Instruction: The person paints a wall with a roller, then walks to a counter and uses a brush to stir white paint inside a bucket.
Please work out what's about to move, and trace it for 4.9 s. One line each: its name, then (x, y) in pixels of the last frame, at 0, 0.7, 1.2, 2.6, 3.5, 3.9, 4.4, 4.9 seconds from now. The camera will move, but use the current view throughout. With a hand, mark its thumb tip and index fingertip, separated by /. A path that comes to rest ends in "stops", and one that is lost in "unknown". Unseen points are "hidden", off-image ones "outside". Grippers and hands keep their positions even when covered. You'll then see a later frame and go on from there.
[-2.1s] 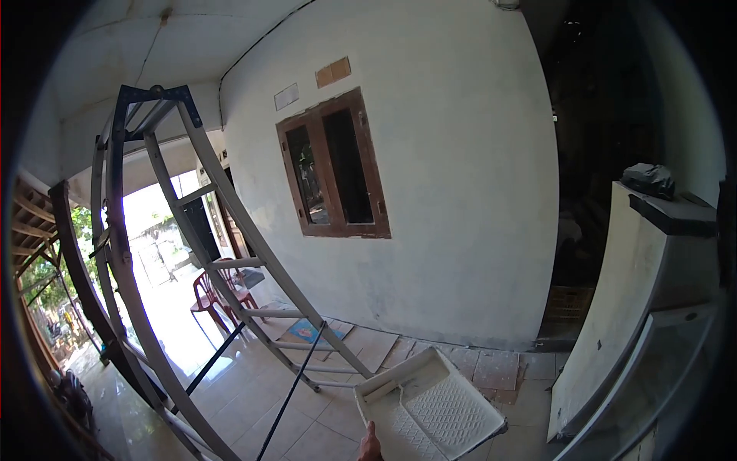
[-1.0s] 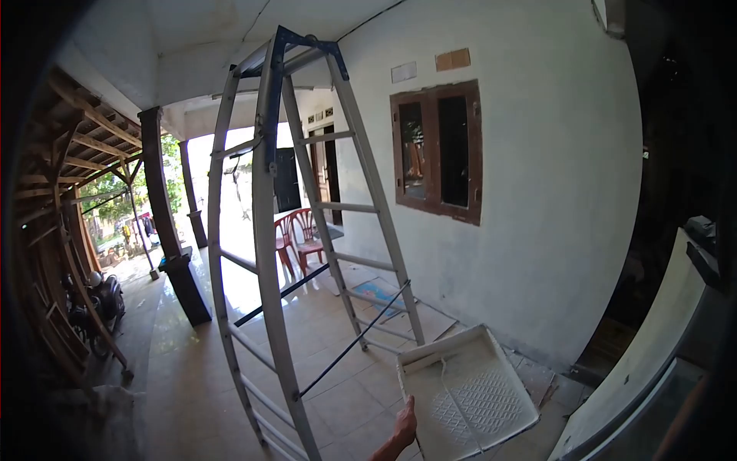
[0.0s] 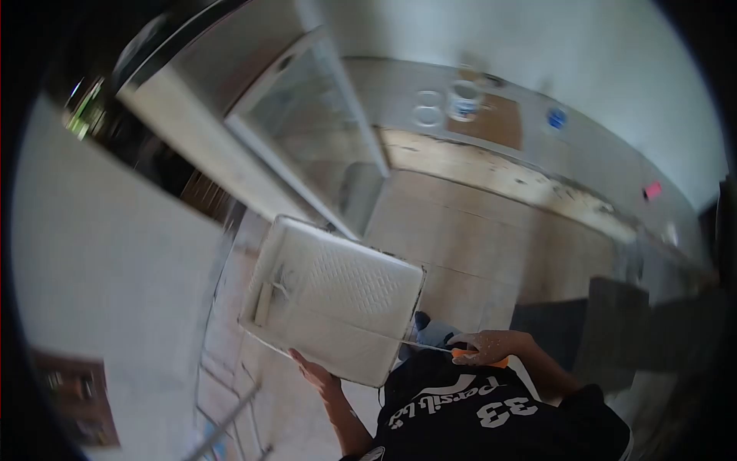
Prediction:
white paint tray: (334, 300) (484, 189) (513, 158) (497, 143) stops
paint roller with orange handle: (368, 331) (591, 141) (560, 78) (510, 97) (518, 102) (510, 84) stops
white paint bucket with blue label: (464, 101) (464, 101) (464, 101) (464, 101) (468, 106) (480, 108) (481, 112) (473, 115)
long paint-coated stirring stick: hidden hidden hidden (471, 90) (471, 90) (471, 90) (471, 90) (488, 82)
left hand: (292, 353)/(303, 338) (457, 171)/(460, 180) (493, 131)/(490, 134) (447, 105)/(445, 112) (462, 100)/(461, 103) (475, 102)/(473, 103) (476, 106)/(474, 107) (467, 108)/(464, 110)
right hand: (457, 365)/(456, 346) (571, 254)/(564, 259) (557, 172)/(556, 183) (522, 172)/(525, 176) (523, 176)/(528, 179) (522, 169)/(532, 168) (501, 103)/(501, 101) (493, 74)/(491, 76)

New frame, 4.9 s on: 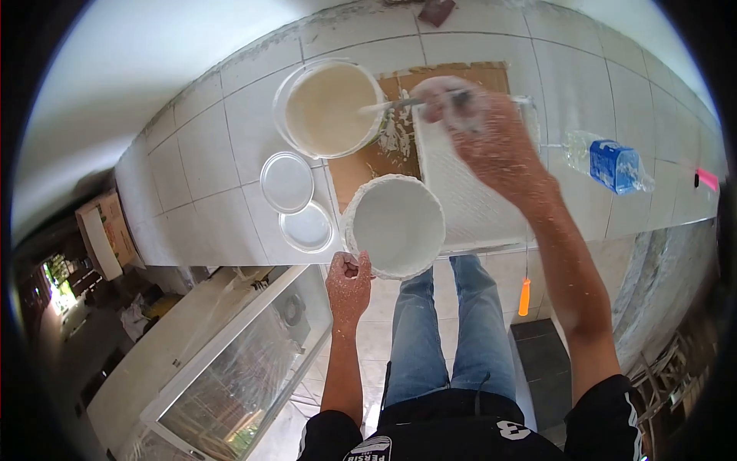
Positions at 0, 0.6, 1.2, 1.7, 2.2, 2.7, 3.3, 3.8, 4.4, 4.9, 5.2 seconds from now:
white paint bucket with blue label: (394, 227) (368, 230) (363, 227) (370, 226) stops
cream paint bucket with yellow-green label: (332, 108) (332, 108) (332, 108) (332, 108) (332, 108) (382, 98) (444, 116) (464, 118) (471, 122) (475, 123) (477, 123)
long paint-coated stirring stick: (412, 101) (421, 102) (362, 96) (365, 103) (367, 80) (439, 90) (510, 130) (509, 167) (522, 183) stops
left hand: (364, 254)/(359, 266) (324, 248)/(322, 249) (323, 252)/(326, 252) (333, 260)/(336, 262) (297, 128)/(303, 137) (346, 104)/(333, 115) (437, 120)/(421, 118) (479, 132)/(461, 124) (490, 135)/(472, 123) stops
right hand: (427, 105)/(419, 97) (449, 97)/(439, 93) (367, 98)/(370, 97) (379, 103)/(380, 101) (389, 98)/(389, 91) (491, 98)/(485, 91) (556, 161)/(550, 151) (560, 193)/(552, 187) (567, 210)/(557, 205) stops

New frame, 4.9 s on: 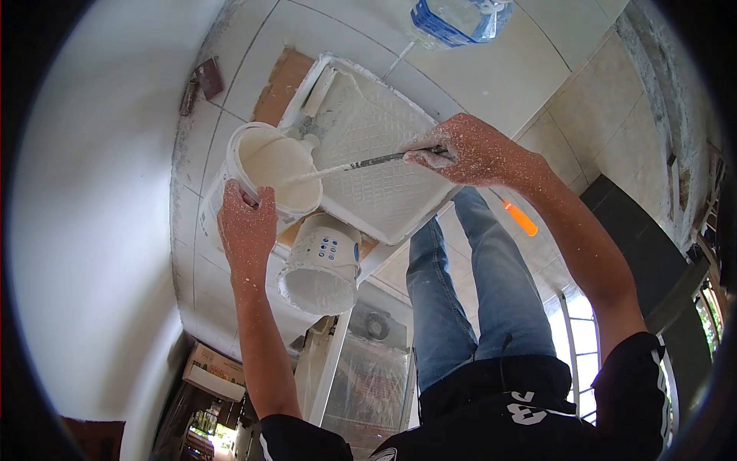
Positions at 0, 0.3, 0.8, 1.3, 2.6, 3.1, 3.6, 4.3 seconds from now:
cream paint bucket with yellow-green label: (267, 176) (267, 177) (263, 179) (262, 182) (248, 207) (247, 211) (239, 222) (239, 238)
long paint-coated stirring stick: (363, 164) (364, 164) (376, 171) (406, 194) (370, 208) (365, 217) (341, 245) (308, 261)
left hand: (265, 191)/(253, 194) (261, 193)/(252, 199) (256, 199)/(246, 206) (252, 202)/(243, 211) (224, 245)/(222, 256) (223, 250)/(223, 262) (217, 258)/(221, 263) (291, 314)/(305, 300)
right hand: (414, 162)/(409, 153) (414, 164)/(408, 154) (438, 176)/(430, 163) (483, 210)/(480, 199) (450, 244)/(449, 237) (441, 262)/(435, 257) (414, 282)/(414, 271) (389, 288)/(395, 279)

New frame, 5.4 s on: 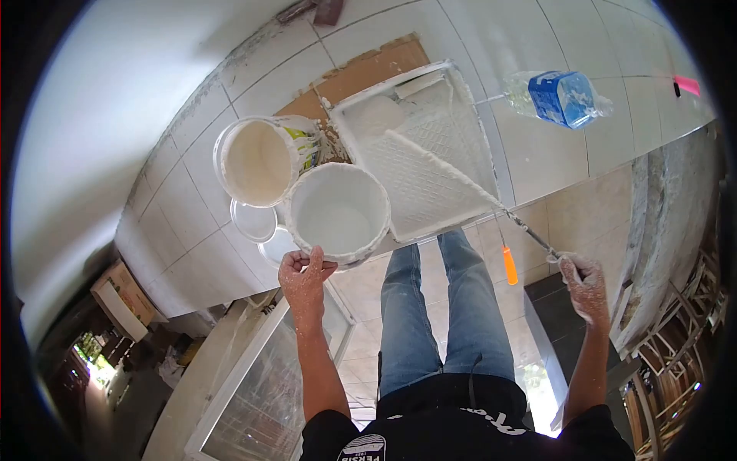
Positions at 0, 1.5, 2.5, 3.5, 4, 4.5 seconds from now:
long paint-coated stirring stick: (484, 194) (391, 249) (414, 214) (387, 201) (406, 245) (410, 218)
left hand: (319, 248)/(314, 255) (321, 248)/(296, 224) (332, 254)/(303, 228) stops
right hand: (559, 261)/(555, 261) (424, 283)/(422, 272) (479, 234)/(464, 221) (433, 231)/(432, 224) (437, 245)/(431, 235) (444, 248)/(443, 242)

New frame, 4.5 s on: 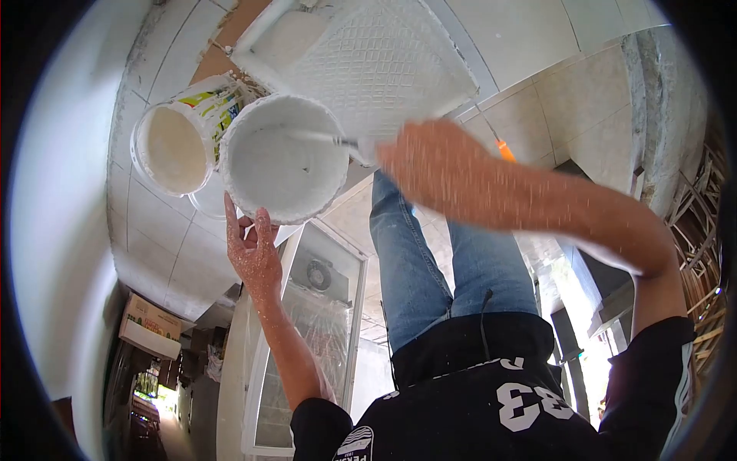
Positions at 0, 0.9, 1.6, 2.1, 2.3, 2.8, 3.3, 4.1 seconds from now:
white paint bucket with blue label: (283, 159) (282, 160) (282, 136) (278, 108) (282, 101) (289, 105) (304, 93) (286, 141)
long paint-coated stirring stick: (337, 141) (349, 161) (366, 110) (396, 52) (399, 58) (398, 67) (409, 64) (388, 59)
left hand: (264, 213)/(230, 197) (267, 212)/(231, 196) (268, 184)/(224, 159) (274, 84)/(204, 71) (279, 114)/(217, 70) (289, 124)/(253, 79) (324, 89)/(263, 36) (218, 206)/(244, 174)
right hand: (399, 167)/(397, 158) (405, 161)/(377, 149) (434, 105)/(420, 102) (468, 53)/(449, 43) (475, 61)/(457, 54) (460, 69)/(444, 64) (465, 72)/(453, 63) (452, 58)/(441, 57)

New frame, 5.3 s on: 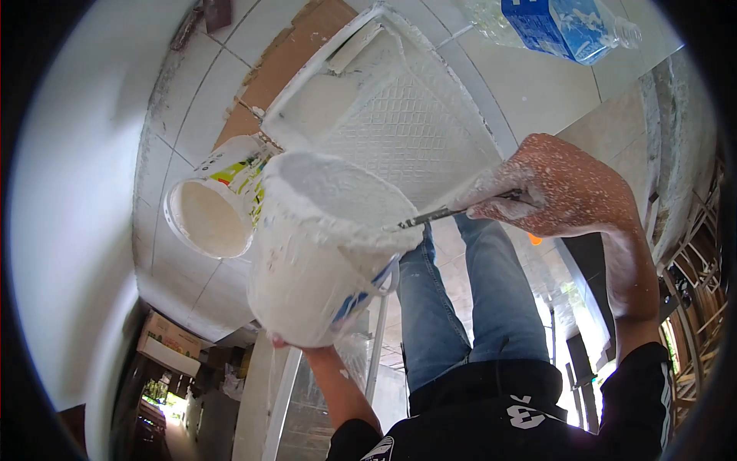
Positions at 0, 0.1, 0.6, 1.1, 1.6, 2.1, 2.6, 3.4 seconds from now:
white paint bucket with blue label: (325, 248) hidden hidden hidden hidden hidden hidden (208, 218)
long paint-coated stirring stick: (424, 218) (431, 225) (413, 204) (412, 198) (405, 186) (407, 193) (414, 187) (425, 172)
right hand: (486, 213)/(471, 204) (498, 219)/(481, 210) (519, 210)/(513, 188) (474, 207)/(480, 194) (475, 200)/(473, 182) (466, 205)/(462, 188) (467, 198)/(463, 185) (480, 183)/(478, 172)

